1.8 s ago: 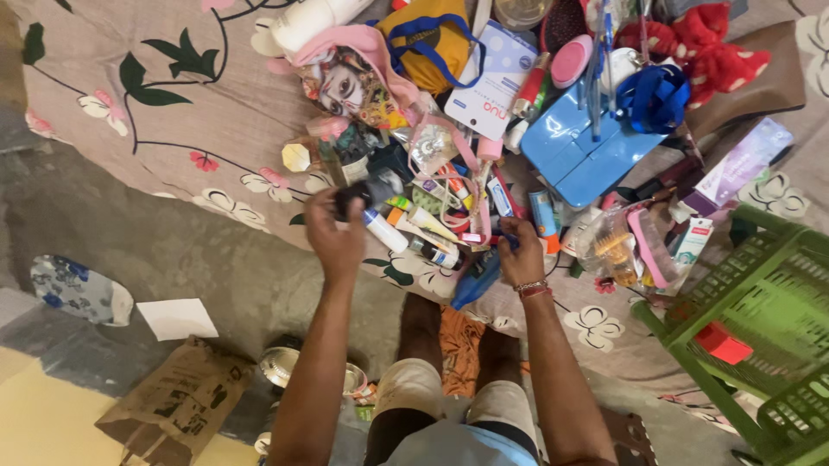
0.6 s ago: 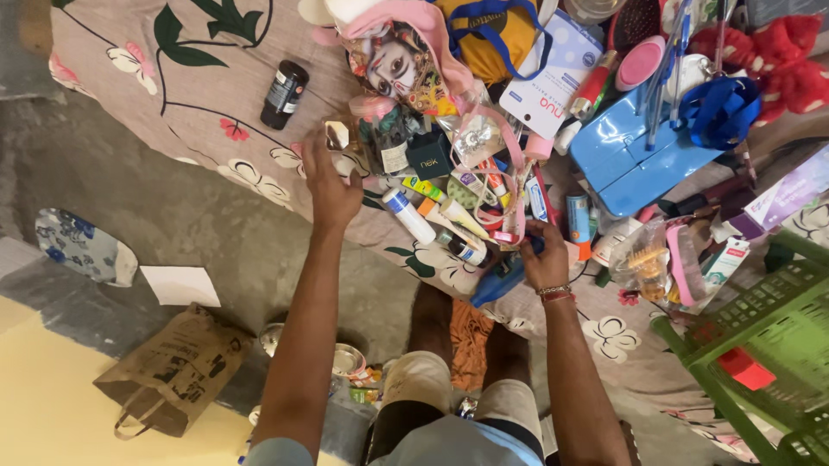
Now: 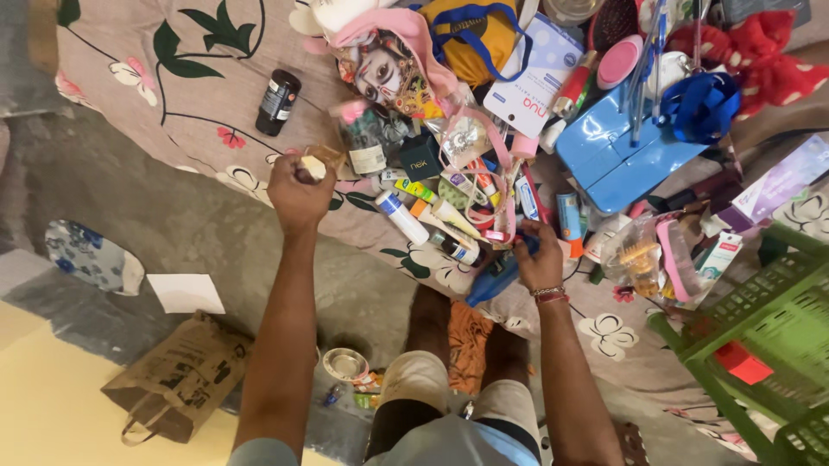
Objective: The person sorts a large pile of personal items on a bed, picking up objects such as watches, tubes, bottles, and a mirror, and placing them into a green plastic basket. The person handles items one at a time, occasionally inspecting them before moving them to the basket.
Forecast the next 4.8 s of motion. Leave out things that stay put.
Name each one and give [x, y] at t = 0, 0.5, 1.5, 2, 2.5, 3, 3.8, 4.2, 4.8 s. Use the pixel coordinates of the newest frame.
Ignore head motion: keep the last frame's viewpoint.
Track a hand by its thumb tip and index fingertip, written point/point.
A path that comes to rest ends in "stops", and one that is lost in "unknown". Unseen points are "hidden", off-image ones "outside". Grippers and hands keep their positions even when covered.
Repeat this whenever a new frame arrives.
perfume bottle with faceted cap: [319, 164] [492, 260] [723, 450] [731, 455] [714, 427] [718, 441] hidden hidden [706, 361]
left hand: [330, 164]/[304, 162] [483, 272]/[464, 250] [644, 434]/[744, 449] [635, 410]/[704, 397] [644, 401]/[698, 376] [657, 414]/[697, 393] [739, 392]/[741, 387] [720, 368]/[723, 364] [696, 346]/[699, 343]
right hand: [519, 242]/[526, 224] [461, 266]/[481, 215] [610, 389]/[672, 384] [664, 432]/[743, 415] [665, 440]/[683, 405] [668, 443]/[713, 407] [714, 428]/[720, 425] [694, 390]/[703, 389] [679, 348]/[692, 347]

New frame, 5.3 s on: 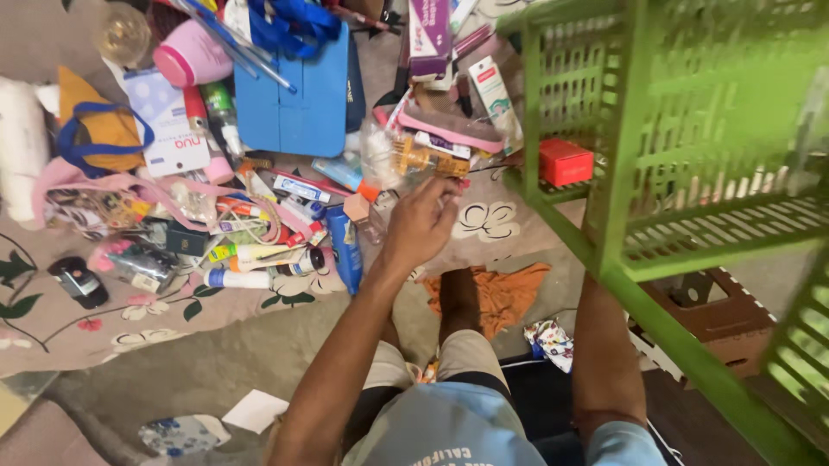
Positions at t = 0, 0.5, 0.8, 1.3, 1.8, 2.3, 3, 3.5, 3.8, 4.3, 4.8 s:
perfume bottle with faceted cap: [599, 153] [591, 137] stops
clear jar with pink contents: [135, 264] [135, 264] [135, 264] [135, 264] [135, 264] [135, 264] [136, 269] [125, 238] [112, 260] [135, 278] [109, 288]
pale bottle with pink cap: [216, 167] [216, 167] [216, 167] [216, 167] [216, 167] [216, 167] [216, 167] [216, 167] [216, 167] [216, 167] [194, 152]
left hand: [454, 202]/[456, 192] [387, 265]/[387, 254] [319, 335]/[319, 323] outside outside outside [53, 359]/[44, 355] [60, 285]/[52, 282] [70, 294]/[17, 303] [115, 300]/[84, 300] [166, 316]/[140, 310]
right hand: [580, 197]/[602, 185] [554, 257]/[586, 242] [533, 298]/[589, 273] [369, 440]/[372, 403] outside outside [141, 354]/[133, 345] [202, 297]/[192, 287] [209, 292]/[202, 279] [212, 245]/[201, 232] [151, 161]/[172, 158]

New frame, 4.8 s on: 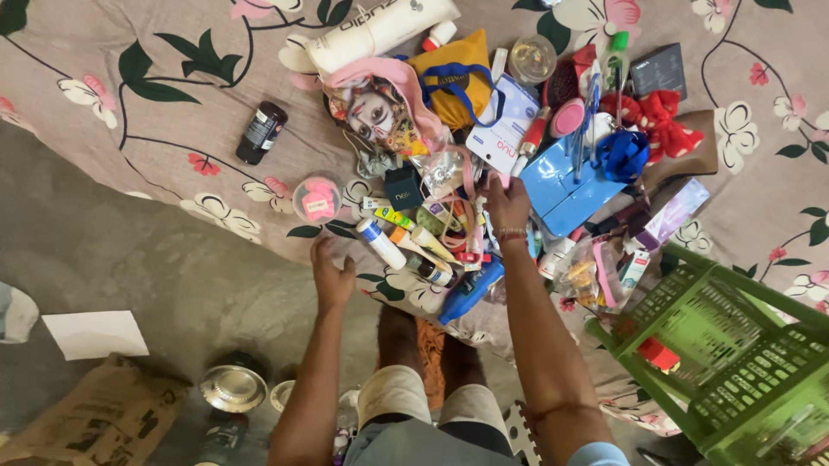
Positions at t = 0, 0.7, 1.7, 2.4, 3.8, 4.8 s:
pale bottle with pink cap: [499, 181] [477, 241] [528, 209] [559, 202] stops
gold watch with round face: hidden hidden hidden [477, 239] [439, 235] [449, 229]
left hand: [348, 258]/[333, 237] [439, 240]/[431, 210] [430, 247]/[435, 225] [464, 230]/[466, 222] [435, 218]/[438, 207] [421, 219]/[439, 217]
right hand: [494, 175]/[494, 179] [492, 263]/[503, 240] [510, 211]/[513, 195] [496, 240]/[494, 241] [496, 184]/[493, 179] [486, 170]/[486, 157]

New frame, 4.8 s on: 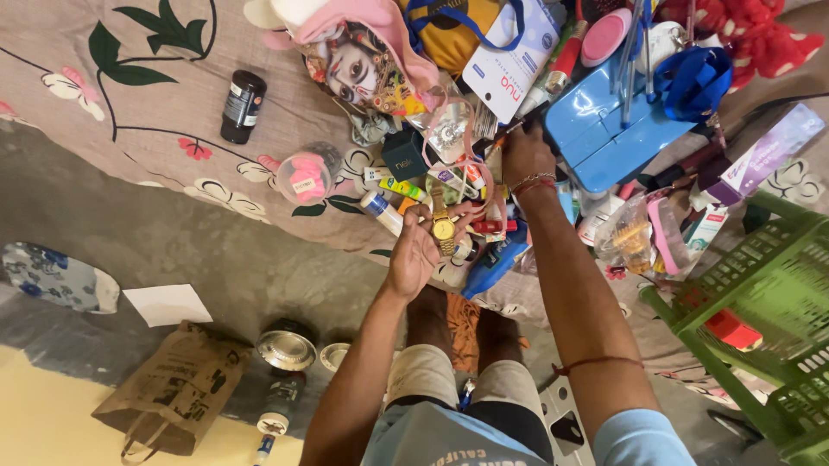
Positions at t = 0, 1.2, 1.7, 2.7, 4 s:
gold watch with round face: [443, 228] [455, 216] [472, 227] [482, 233] [437, 228]
gold watch with square face: hidden [523, 202] [499, 223] [532, 225] [441, 233]
left hand: [407, 217]/[431, 213] [470, 224]/[474, 192] [493, 223]/[503, 216] [470, 210]/[497, 211] [448, 239]/[450, 227]
right hand: [508, 143]/[509, 126] [539, 207]/[526, 196] [524, 225]/[496, 222] [523, 226]/[519, 221] [492, 121]/[503, 106]

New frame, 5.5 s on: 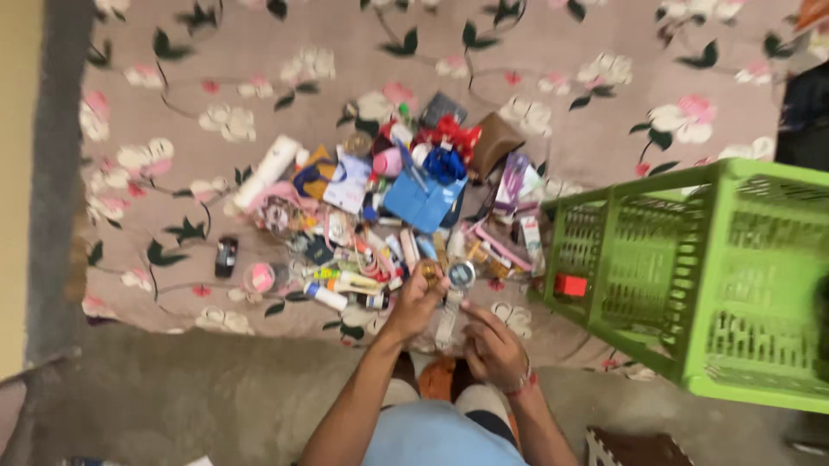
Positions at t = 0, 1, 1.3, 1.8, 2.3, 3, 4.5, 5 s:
gold watch with round face: [430, 273] outside outside outside outside outside outside outside
gold watch with square face: [433, 278] [741, 464] [793, 463] outside outside hidden outside [816, 198]
silver metal watch: [460, 276] outside outside outside outside outside [723, 226] [715, 224]
left hand: [446, 277]/[443, 270] outside outside/[819, 465] outside outside outside outside outside
right hand: [468, 332]/[467, 329] outside outside outside outside outside [753, 214]/[755, 179] [762, 200]/[768, 195]

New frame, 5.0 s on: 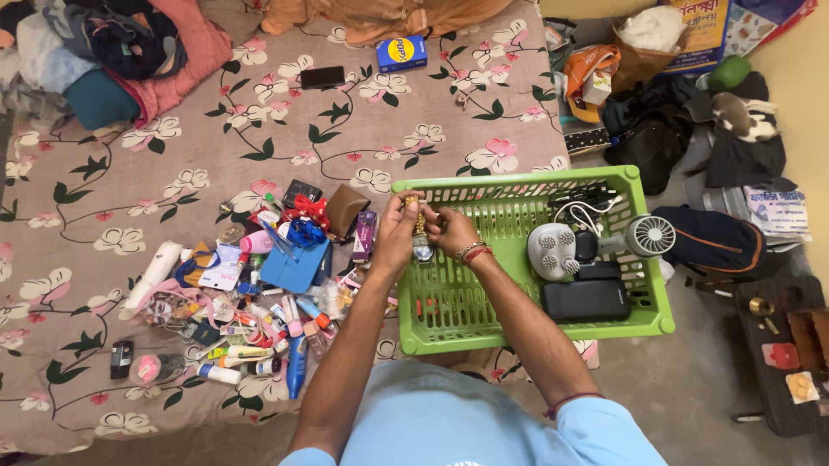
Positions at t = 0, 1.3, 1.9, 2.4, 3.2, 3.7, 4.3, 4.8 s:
gold watch with round face: [414, 205] [420, 221] [398, 219] [393, 223] stops
gold watch with square face: [420, 224] [449, 241] [437, 245] [437, 218] [437, 216] [434, 241] stops
left hand: [413, 202]/[423, 196] [427, 215]/[433, 203] [401, 219]/[408, 203] [394, 217]/[401, 203] [397, 218]/[404, 204] [395, 217]/[401, 203] [393, 217]/[392, 202] [393, 215]/[392, 201]
right hand: [431, 230]/[433, 226] [452, 245]/[461, 239] [434, 226]/[439, 220] [439, 216]/[439, 208] [443, 215]/[451, 214] [438, 245]/[442, 228] [433, 229]/[440, 226] [434, 227]/[439, 220]

